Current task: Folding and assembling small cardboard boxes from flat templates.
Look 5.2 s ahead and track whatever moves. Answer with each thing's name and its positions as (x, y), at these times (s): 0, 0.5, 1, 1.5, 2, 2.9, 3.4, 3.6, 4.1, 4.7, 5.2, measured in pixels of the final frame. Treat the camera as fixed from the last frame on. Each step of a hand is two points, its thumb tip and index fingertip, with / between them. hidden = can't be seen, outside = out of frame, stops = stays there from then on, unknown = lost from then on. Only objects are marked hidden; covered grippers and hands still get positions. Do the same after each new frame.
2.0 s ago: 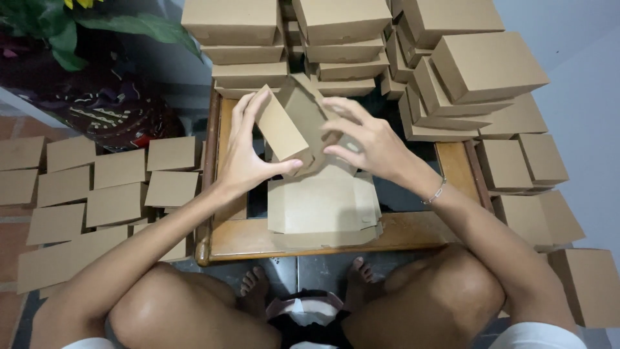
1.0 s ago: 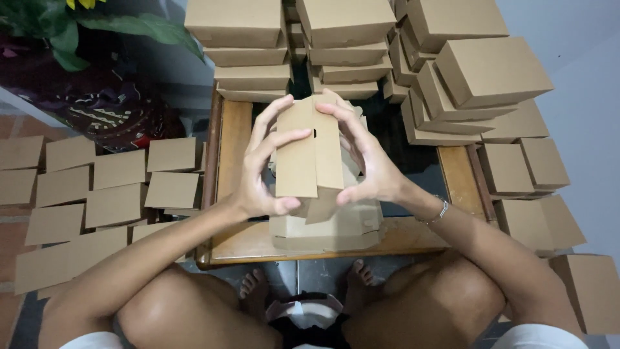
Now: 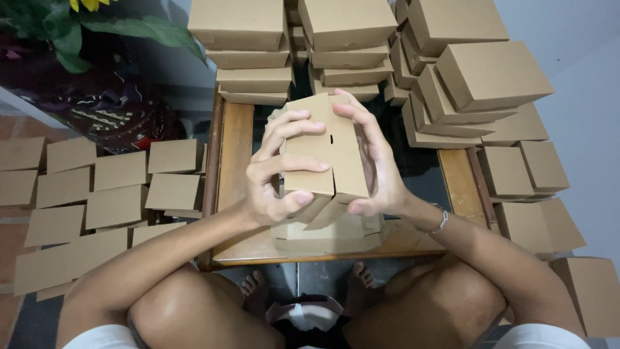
small brown cardboard box: (323, 157) (324, 156) (326, 157) (327, 159) (313, 171) (325, 154) (312, 134) (319, 123) (321, 128) (319, 147) (321, 130)
left hand: (315, 198)/(329, 166) (318, 199)/(329, 170) (321, 204)/(330, 177) (318, 216)/(332, 185) (300, 131)/(294, 115) (292, 133)/(286, 83) (294, 118)/(271, 83) (296, 121)/(263, 75) (291, 133)/(261, 86) (324, 159)/(315, 109) (324, 159)/(300, 121)
right hand: (350, 221)/(336, 102) (350, 225)/(339, 103) (356, 230)/(342, 103) (353, 234)/(343, 108) (332, 253)/(324, 122) (391, 137)/(355, 85) (341, 131)/(350, 85) (353, 120)/(362, 78) (347, 129)/(370, 77) (322, 151)/(323, 111) (329, 139)/(341, 85)

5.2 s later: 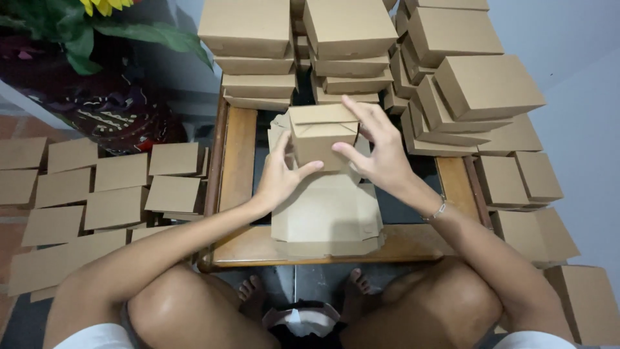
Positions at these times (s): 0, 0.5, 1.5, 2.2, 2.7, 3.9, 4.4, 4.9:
small brown cardboard box: (324, 137) (322, 144) (329, 140) (333, 141) (336, 128) (327, 133) (332, 133) (334, 133)
left hand: (326, 165)/(303, 128) (324, 171)/(307, 151) (316, 164)/(301, 135) (318, 163)/(304, 136) (327, 159)/(295, 111) (312, 155)/(294, 114) (314, 155)/(301, 114) (313, 158)/(301, 125)
right hand: (332, 145)/(345, 94) (321, 157)/(317, 119) (338, 145)/(344, 106) (304, 163)/(299, 124) (338, 142)/(357, 86) (334, 149)/(339, 102) (336, 149)/(328, 123) (353, 150)/(361, 107)

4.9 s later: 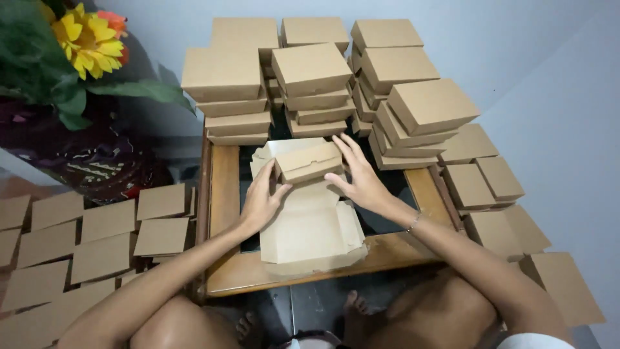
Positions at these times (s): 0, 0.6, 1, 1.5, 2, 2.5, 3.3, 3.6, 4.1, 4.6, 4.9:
small brown cardboard box: (309, 163) (361, 163) (442, 113) (436, 101) (435, 100) (431, 101) (419, 115) (455, 141) (574, 257) outside outside
stack of brown cardboard boxes: (418, 124) (418, 124) (418, 124) (418, 124) (418, 124) (418, 124) (416, 149) (448, 177) (533, 276) (603, 332) (570, 348)
left hand: (291, 186)/(278, 158) (357, 212)/(336, 144) (440, 151)/(418, 101) (425, 114)/(402, 80) (416, 106)/(403, 82) (386, 113)/(371, 104) (397, 119)/(381, 140) (427, 145)/(409, 163) (530, 218)/(499, 229) (568, 280)/(535, 291) (544, 294)/(519, 303)
right hand: (325, 176)/(329, 139) (399, 190)/(410, 157) (464, 144)/(505, 115) (474, 123)/(488, 102) (495, 118)/(473, 112) (510, 110)/(472, 115) (459, 140)/(443, 155) (508, 172)/(485, 190) (610, 333)/(557, 302) outside outside

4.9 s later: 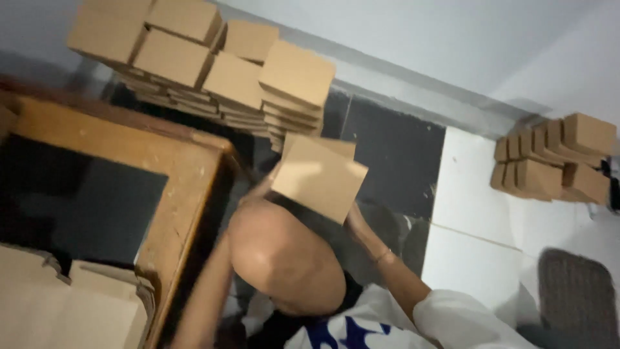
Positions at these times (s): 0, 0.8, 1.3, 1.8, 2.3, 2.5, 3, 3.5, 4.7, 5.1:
small brown cardboard box: (321, 179) (283, 171) (285, 173) (272, 173) (276, 165) (281, 169) (291, 181) (291, 181) hidden hidden
stack of brown cardboard boxes: (316, 160) (273, 181) (270, 181) (255, 179) (256, 174) (257, 179) (266, 192) (266, 192) hidden hidden
left hand: (277, 135)/(280, 141) (249, 172)/(252, 170) (241, 171)/(249, 177) (225, 178)/(255, 184) (253, 181)/(256, 184) (253, 188)/(262, 189) (256, 208)/(263, 203) (229, 227)/(239, 224) (228, 317)/(218, 292) outside/(61, 342)
right hand: (335, 181)/(332, 170) (288, 193)/(294, 189) (295, 186)/(297, 182) (287, 181)/(297, 170) (360, 198)/(370, 181) (383, 215)/(393, 199) (300, 207)/(307, 198) (307, 187)/(317, 180) (216, 24)/outside (29, 193)/(38, 173)

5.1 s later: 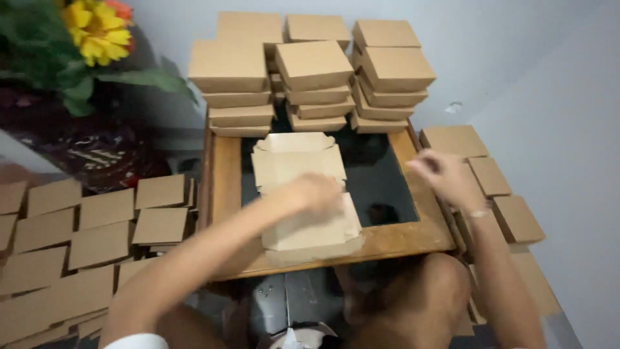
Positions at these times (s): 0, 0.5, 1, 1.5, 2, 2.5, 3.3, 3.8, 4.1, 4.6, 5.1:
flat cardboard box template: (302, 197) (302, 197) (302, 197) (302, 197) (302, 197) (302, 197) (302, 197) (302, 197) (302, 197) (302, 197) (294, 187)
left hand: (340, 214)/(333, 211) (292, 168)/(285, 141) (289, 157)/(286, 137) (289, 135)/(284, 126) (289, 131)/(284, 123) (288, 135)/(285, 127) (289, 134)/(285, 121) (288, 134)/(284, 121) (287, 133)/(283, 120) (286, 136)/(284, 121) (279, 135)/(283, 120)
right hand: (413, 164)/(418, 162) (297, 153)/(295, 136) (297, 145)/(294, 130) (293, 145)/(292, 131) (293, 145)/(293, 130) (295, 143)/(295, 128) (298, 140)/(300, 126) (302, 138)/(306, 126) (301, 137)/(308, 124) (302, 140)/(308, 119) (309, 138)/(307, 123)

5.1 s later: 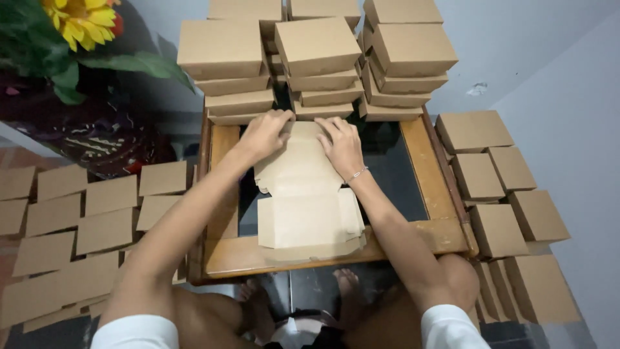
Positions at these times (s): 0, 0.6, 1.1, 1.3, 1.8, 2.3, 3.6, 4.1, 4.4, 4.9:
left hand: (287, 135)/(290, 120) (265, 137)/(272, 132) (272, 137)/(278, 139) (284, 151)/(284, 152) (326, 176)/(323, 162) (348, 191)/(338, 164) (339, 193)/(329, 194) (346, 191)/(334, 163) (347, 205)/(338, 167) (351, 212)/(339, 180)
right hand: (318, 138)/(315, 121) (322, 140)/(320, 129) (329, 142)/(318, 145) (331, 145)/(318, 149) (335, 155)/(319, 153) (331, 152)/(320, 150) (281, 156)/(278, 153) (325, 152)/(319, 147) (337, 154)/(329, 148) (303, 150)/(304, 141)

